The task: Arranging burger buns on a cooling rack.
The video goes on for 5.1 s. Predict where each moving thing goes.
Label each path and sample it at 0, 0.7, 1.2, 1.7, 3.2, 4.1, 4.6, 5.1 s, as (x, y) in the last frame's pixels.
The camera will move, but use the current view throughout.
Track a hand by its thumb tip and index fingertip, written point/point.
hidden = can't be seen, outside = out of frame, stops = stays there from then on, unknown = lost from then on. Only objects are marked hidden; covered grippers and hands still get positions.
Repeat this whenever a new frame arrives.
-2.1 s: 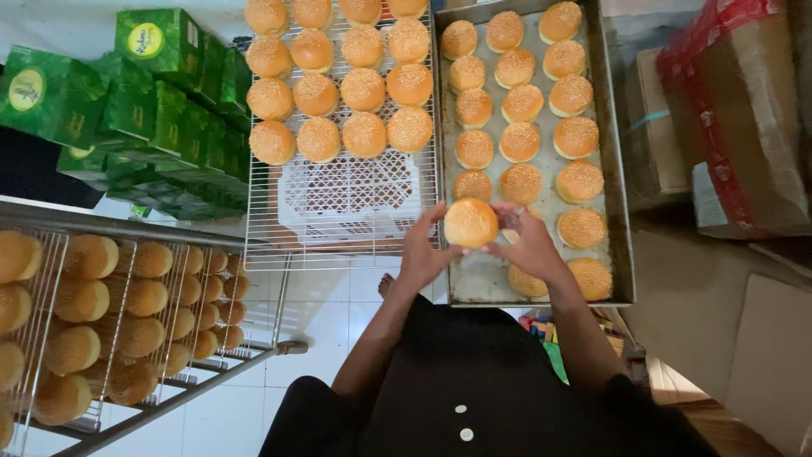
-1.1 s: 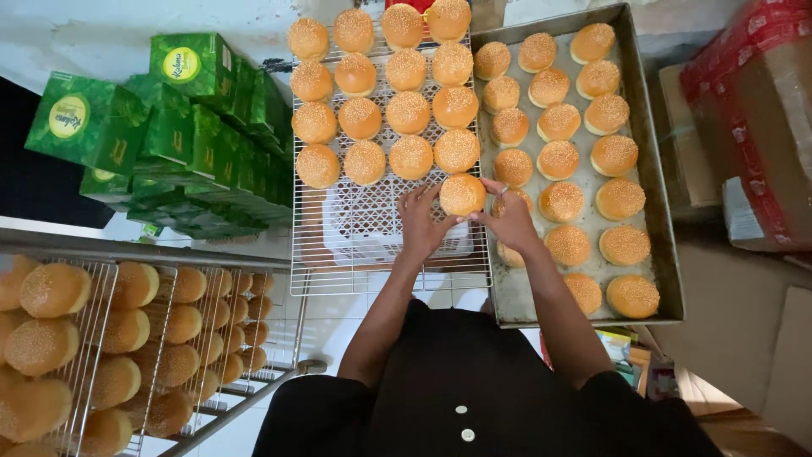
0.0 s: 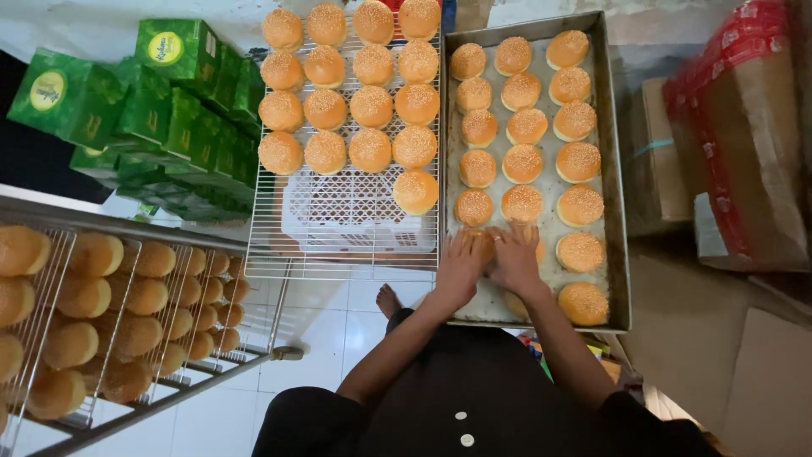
sesame burger bun: (478, 245) (481, 243) (492, 238) (465, 228) (371, 196) (373, 189) stops
left hand: (467, 275)/(476, 236) (468, 259)/(466, 227) (484, 261)/(476, 220) (466, 256)/(436, 213) (378, 230)/(338, 179) (389, 224)/(336, 180) (473, 290)/(446, 239) (514, 278)/(506, 235)
right hand: (484, 273)/(489, 229) (481, 267)/(489, 226) (486, 269)/(498, 219) (473, 256)/(481, 208) (403, 222)/(419, 212) (401, 219)/(436, 167) (483, 231)/(522, 199) (521, 259)/(553, 232)

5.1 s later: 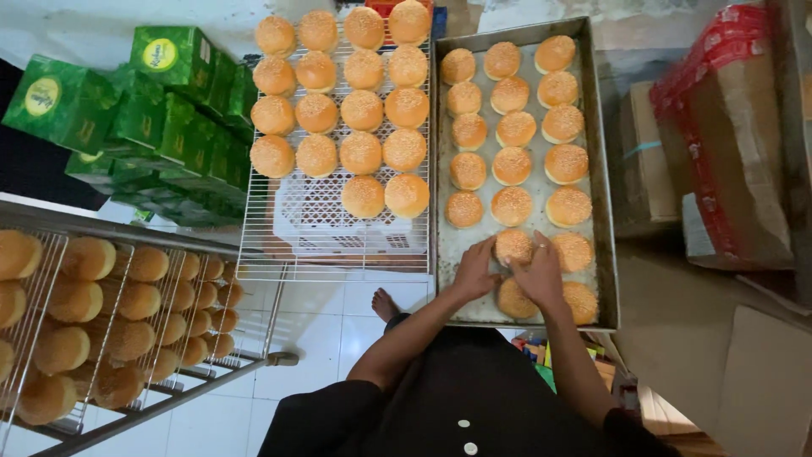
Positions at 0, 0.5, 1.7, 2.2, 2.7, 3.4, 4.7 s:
sesame burger bun: (513, 248) (514, 244) (453, 218) (334, 215) (303, 193) (307, 191) (317, 195)
left hand: (502, 278)/(493, 236) (507, 268)/(498, 229) (458, 245)/(423, 207) (342, 238)/(296, 205) (310, 214)/(269, 184) (309, 213)/(272, 182) (501, 302)/(512, 264)
right hand: (507, 259)/(539, 232) (505, 266)/(533, 231) (467, 246)/(471, 201) (337, 242)/(346, 196) (298, 218)/(300, 174) (307, 211)/(309, 175) (549, 286)/(547, 264)

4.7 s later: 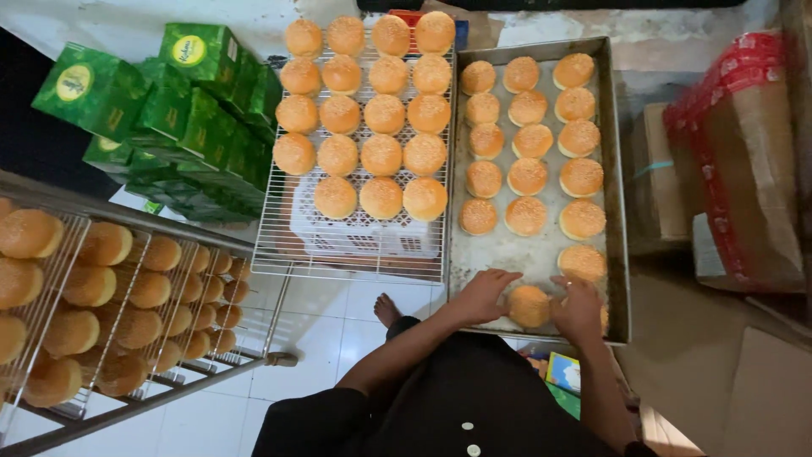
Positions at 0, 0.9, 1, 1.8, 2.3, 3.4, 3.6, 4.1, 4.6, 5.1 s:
sesame burger bun: (528, 306) (527, 304) (528, 303) (510, 256) (414, 223) (272, 200) (275, 198) stops
left hand: (508, 312)/(521, 275) (517, 325)/(525, 280) (519, 325)/(526, 280) (502, 282)/(485, 237) (402, 249)/(381, 208) (264, 221)/(235, 189) (266, 218)/(238, 187) (262, 212)/(219, 180) (398, 258)/(373, 204) (542, 322)/(542, 265)
right hand: (557, 298)/(556, 276) (548, 315)/(539, 280) (540, 320)/(539, 279) (527, 289)/(539, 242) (418, 247)/(427, 201) (272, 214)/(264, 185) (276, 217)/(268, 189) (277, 211)/(275, 178) (388, 239)/(433, 192) (534, 295)/(583, 262)

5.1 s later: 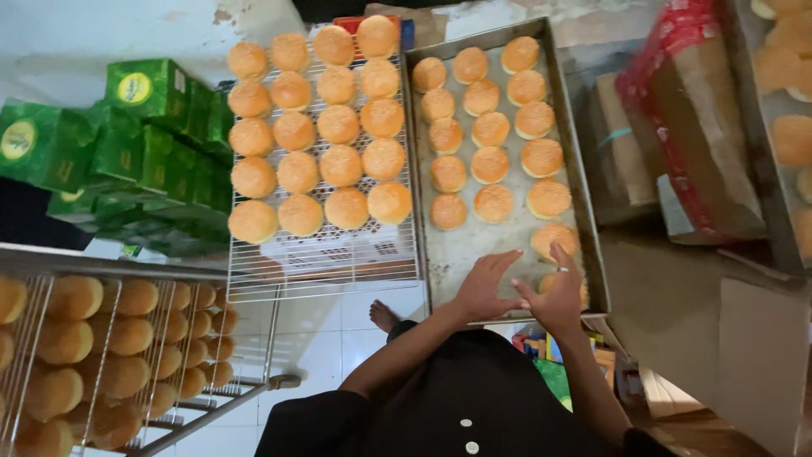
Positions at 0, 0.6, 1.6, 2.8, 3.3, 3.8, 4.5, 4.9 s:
sesame burger bun: (566, 292) (564, 288) (549, 268) (390, 251) stops
left hand: (526, 308)/(520, 252) (559, 315)/(551, 275) (541, 299)/(533, 255) (390, 276)/(365, 246) (387, 277)/(362, 246) (394, 285)/(338, 240) (531, 291)/(513, 238) (563, 281)/(541, 233)
right hand: (516, 283)/(558, 243) (564, 295)/(588, 277) (554, 303)/(567, 251) (386, 280)/(399, 233) (386, 281)/(399, 235) (401, 285)/(421, 228) (518, 277)/(557, 242) (547, 271)/(592, 242)

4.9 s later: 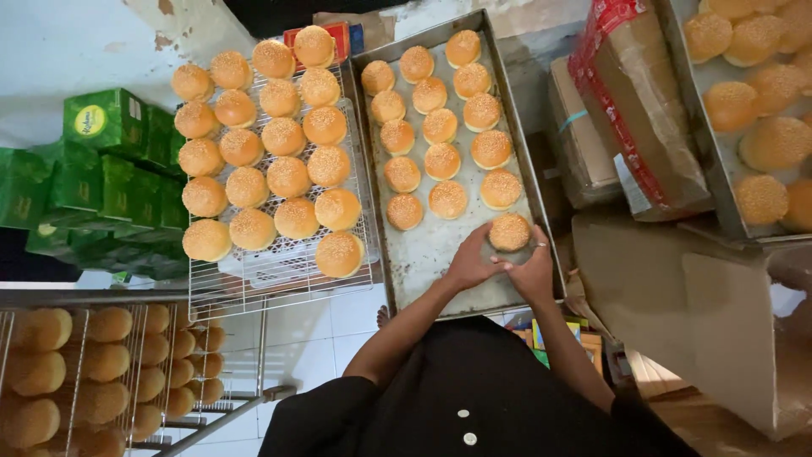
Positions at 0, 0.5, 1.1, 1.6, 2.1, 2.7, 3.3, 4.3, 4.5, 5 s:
sesame burger bun: (509, 232) (506, 234) (496, 230) (432, 234) (329, 258) (294, 259) stops
left hand: (510, 267)/(488, 222) (511, 261)/(487, 219) (495, 257)/(475, 217) (421, 267)/(395, 237) (319, 292)/(279, 274) (280, 288)/(252, 270) (279, 286)/(255, 268) (291, 291)/(250, 260) (308, 284)/(270, 252) (389, 268)/(362, 232)
right hand: (494, 258)/(535, 226) (500, 251)/(529, 219) (491, 251)/(523, 211) (428, 265)/(443, 215) (320, 291)/(321, 236) (271, 295)/(269, 246) (267, 293)/(270, 250) (274, 292)/(283, 241) (294, 285)/(309, 232) (381, 265)/(406, 218)

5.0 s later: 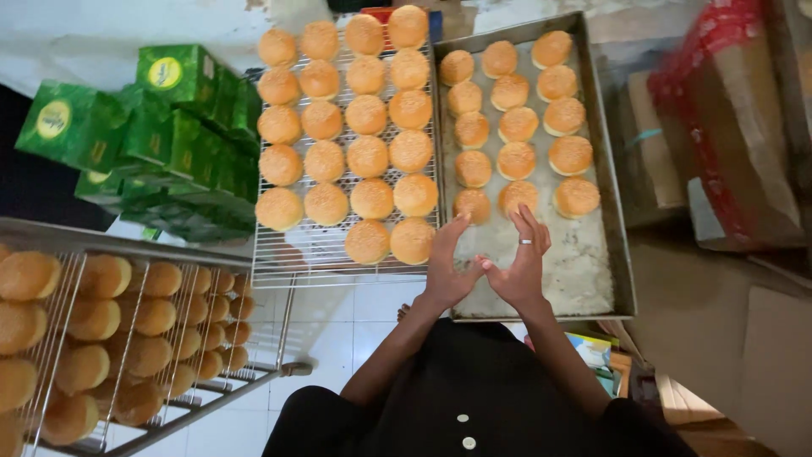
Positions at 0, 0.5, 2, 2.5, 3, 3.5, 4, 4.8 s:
sesame burger bun: (576, 197) (576, 197) (594, 189) (588, 200) (497, 214) (373, 233) (307, 254) (308, 251)
left hand: (486, 262)/(465, 221) (563, 255)/(549, 213) (592, 222)/(576, 181) (586, 232)/(564, 193) (491, 245)/(466, 217) (369, 263)/(340, 244) (306, 281)/(277, 263) (307, 274)/(279, 251)
right hand: (477, 258)/(514, 213) (558, 248)/(604, 210) (585, 220)/(625, 181) (576, 230)/(625, 193) (501, 247)/(530, 209) (382, 260)/(395, 223) (311, 279)/(316, 244) (311, 276)/(312, 243)

